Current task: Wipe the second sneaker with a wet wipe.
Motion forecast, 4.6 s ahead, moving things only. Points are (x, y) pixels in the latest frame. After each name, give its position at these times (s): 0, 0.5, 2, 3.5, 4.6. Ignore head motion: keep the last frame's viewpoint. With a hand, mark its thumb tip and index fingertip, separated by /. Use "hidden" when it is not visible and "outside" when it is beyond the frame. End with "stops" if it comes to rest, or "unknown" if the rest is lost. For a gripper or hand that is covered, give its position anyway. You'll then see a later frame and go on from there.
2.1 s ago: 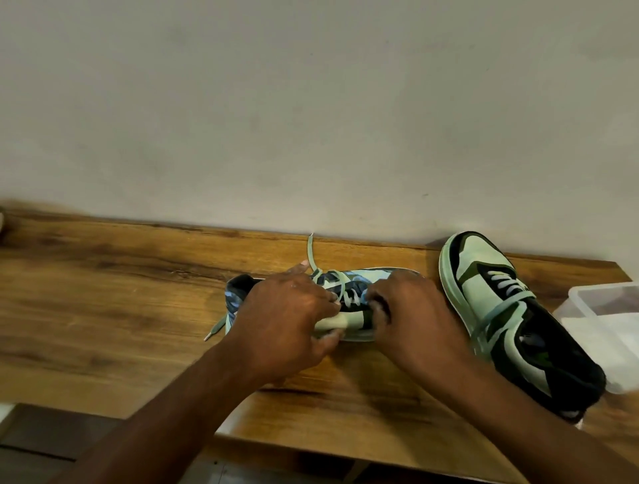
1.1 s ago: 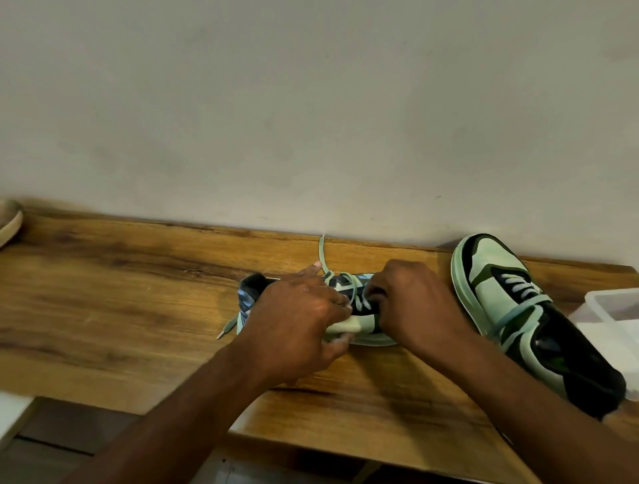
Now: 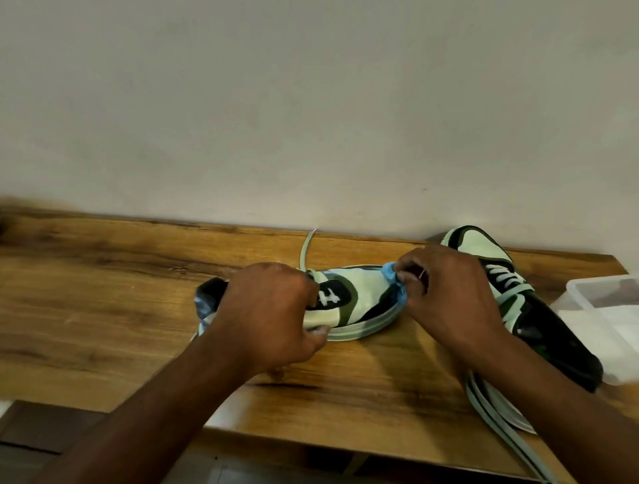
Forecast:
green and black sneaker: (308, 302) (285, 315) (291, 315) (285, 313) (297, 304)
blue wet wipe: (394, 279) (376, 298) (393, 287) (359, 296) (395, 285)
left hand: (336, 321)/(311, 304) (367, 316)/(354, 289) (364, 325)/(349, 308) (366, 324)/(354, 308) (345, 336)/(359, 318)
right hand: (404, 278)/(397, 275) (384, 301)/(377, 283) (409, 286)/(397, 272) (378, 316)/(363, 300) (412, 300)/(399, 288)

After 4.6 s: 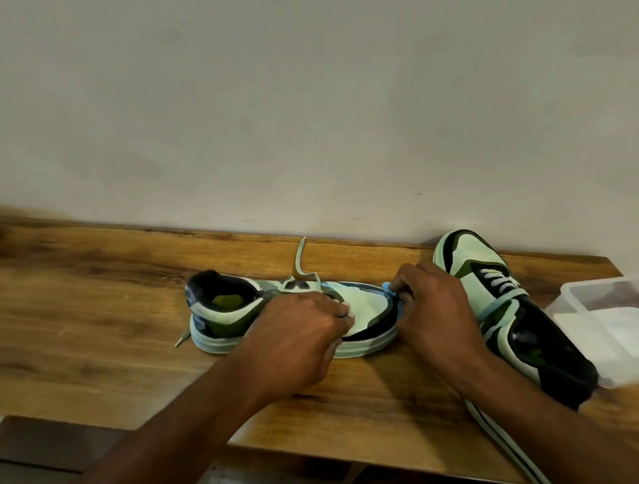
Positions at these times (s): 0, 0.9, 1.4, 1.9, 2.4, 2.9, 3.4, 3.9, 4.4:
green and black sneaker: (292, 311) (307, 296) (314, 294) (314, 293) (315, 293) (316, 294) stops
blue wet wipe: (389, 290) (349, 341) (333, 354) (308, 372) (338, 344) (309, 370) (331, 347) (339, 330) (320, 332)
left hand: (339, 343)/(353, 324) (285, 308)/(291, 311) (316, 323)/(298, 301) (313, 316)/(296, 298) (312, 316)/(296, 299) (313, 315)/(298, 299) (313, 319)/(296, 301) (311, 320)/(299, 300) (311, 322)/(302, 298)
right hand: (407, 305)/(393, 293) (354, 334)/(348, 324) (342, 353)/(326, 337) (329, 394)/(304, 383) (355, 353)/(336, 342) (332, 396)/(308, 385) (349, 356)/(331, 346) (355, 340)/(339, 329) (339, 356)/(321, 343)

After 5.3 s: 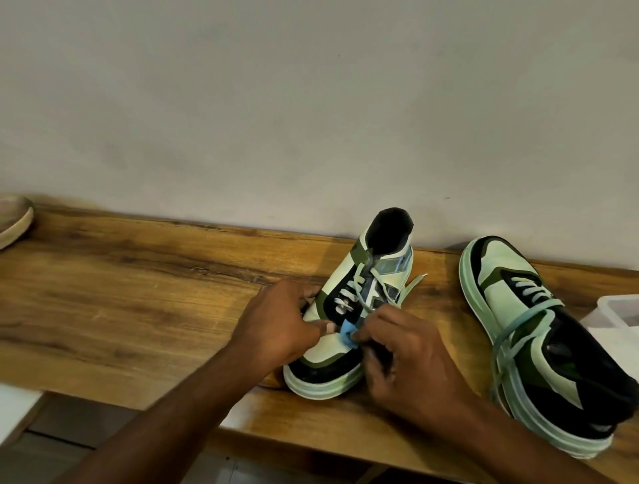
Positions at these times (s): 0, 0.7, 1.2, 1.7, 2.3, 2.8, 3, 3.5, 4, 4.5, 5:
green and black sneaker: (354, 297) (357, 300) (361, 301) (362, 302) (360, 301) (361, 302) (366, 301) (382, 298) stops
blue wet wipe: (348, 333) (343, 343) (344, 337) (378, 321) (328, 347) (324, 362) (378, 326) (368, 325) (384, 302) (397, 294) (370, 303)
left hand: (335, 324)/(334, 290) (332, 327)/(336, 288) (332, 325)/(339, 286) (334, 324)/(340, 285) (336, 324)/(335, 285) (337, 320)/(337, 284) (352, 337)/(344, 294) (366, 357)/(349, 265) (364, 354)/(353, 264) stops
right hand: (366, 356)/(350, 342) (356, 378)/(341, 363) (359, 361)/(347, 351) (392, 318)/(378, 305) (337, 379)/(328, 366) (337, 398)/(320, 384) (394, 336)/(382, 322) (376, 338)/(366, 319) (392, 304)/(383, 287) (406, 291)/(399, 275) (373, 335)/(364, 318)

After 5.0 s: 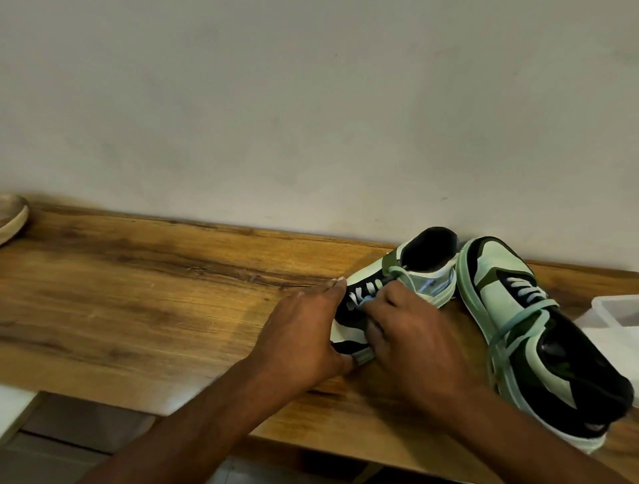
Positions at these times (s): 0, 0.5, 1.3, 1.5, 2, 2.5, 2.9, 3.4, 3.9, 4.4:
green and black sneaker: (381, 297) (380, 298) (381, 299) (380, 299) (383, 297) (380, 293) (380, 293) (379, 292) (359, 302) (359, 299)
blue wet wipe: (366, 302) (370, 306) (376, 311) (401, 306) (387, 316) (402, 317) (391, 319) (393, 305) (414, 315) (413, 312)
left hand: (363, 352)/(352, 263) (363, 354)/(352, 266) (362, 355)/(351, 267) (363, 357)/(353, 267) (361, 356)/(353, 269) (359, 352)/(351, 267) (359, 349)/(354, 268) (359, 351)/(354, 271) (306, 334)/(331, 261) (403, 328)/(356, 248)
right hand: (369, 334)/(360, 318) (382, 325)/(370, 308) (383, 340)/(372, 320) (410, 316)/(401, 298) (383, 349)/(373, 334) (407, 324)/(400, 312) (397, 329)/(393, 321) (403, 299)/(402, 292) (422, 303)/(428, 296) (421, 318)/(425, 301)

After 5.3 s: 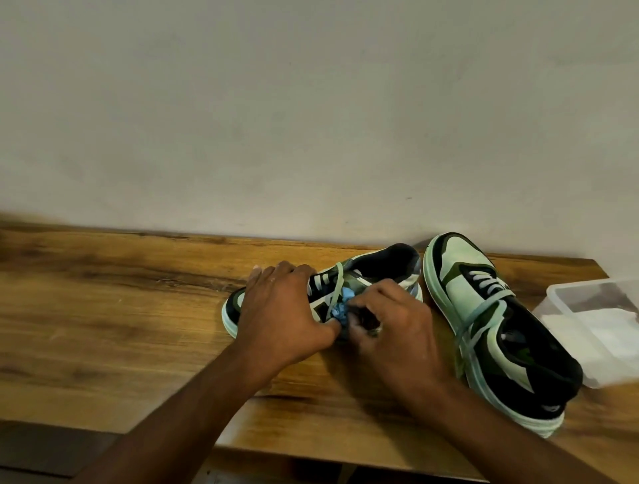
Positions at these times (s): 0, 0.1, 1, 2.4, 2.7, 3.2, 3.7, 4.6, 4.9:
green and black sneaker: (326, 297) (324, 298) (331, 295) (331, 297) (330, 297) (332, 294) (329, 293) (285, 300) (283, 298)
blue wet wipe: (342, 307) (357, 293) (350, 291) (355, 310) (349, 299) (351, 301) (379, 301) (371, 294) (366, 293)
left hand: (344, 320)/(318, 273) (342, 319)/(319, 273) (354, 326)/(328, 280) (358, 327)/(329, 279) (349, 329)/(326, 272) (350, 331)/(330, 264) (354, 330)/(333, 272) (316, 329)/(290, 243) (340, 288)/(312, 241)
right hand: (350, 324)/(346, 308) (370, 304)/(364, 292) (365, 297)/(353, 288) (366, 311)/(360, 311) (359, 324)/(356, 319) (364, 328)/(361, 324) (386, 301)/(390, 300) (389, 293)/(384, 272) (364, 295)/(374, 274)

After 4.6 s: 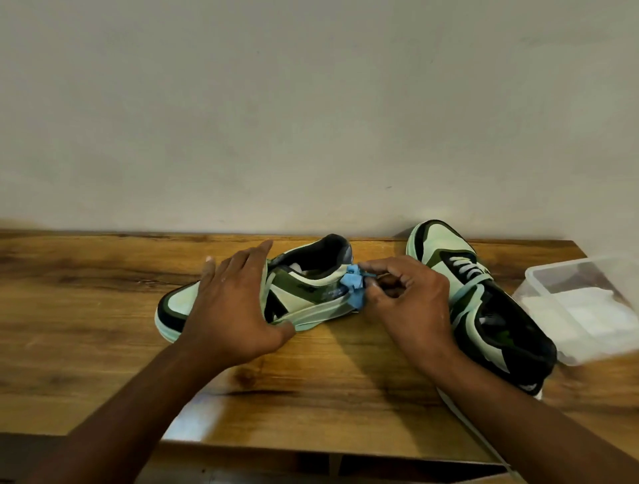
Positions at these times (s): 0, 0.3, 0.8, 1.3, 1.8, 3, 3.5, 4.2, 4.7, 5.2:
green and black sneaker: (266, 294) (263, 293) (264, 293) (266, 294) (265, 294) (266, 295) (287, 299) (285, 272) stops
blue wet wipe: (352, 284) (348, 284) (343, 287) (355, 280) (356, 281) (357, 273) (375, 301) (341, 281) (331, 299) (325, 298)
left hand: (297, 323)/(269, 238) (321, 280)/(292, 234) (312, 286)/(296, 249) (313, 287)/(297, 253) (313, 289)/(297, 253) (312, 292)/(299, 256) (307, 303)/(316, 263) (359, 327)/(256, 257) (346, 321)/(259, 260) (349, 320)/(261, 258)
right hand: (370, 283)/(364, 262) (346, 286)/(354, 264) (355, 281)/(356, 271) (364, 277)/(364, 264) (363, 277)/(362, 266) (366, 273)/(368, 268) (381, 298)/(383, 289) (361, 278)/(354, 266) (348, 309)/(339, 301) (338, 312)/(332, 299)

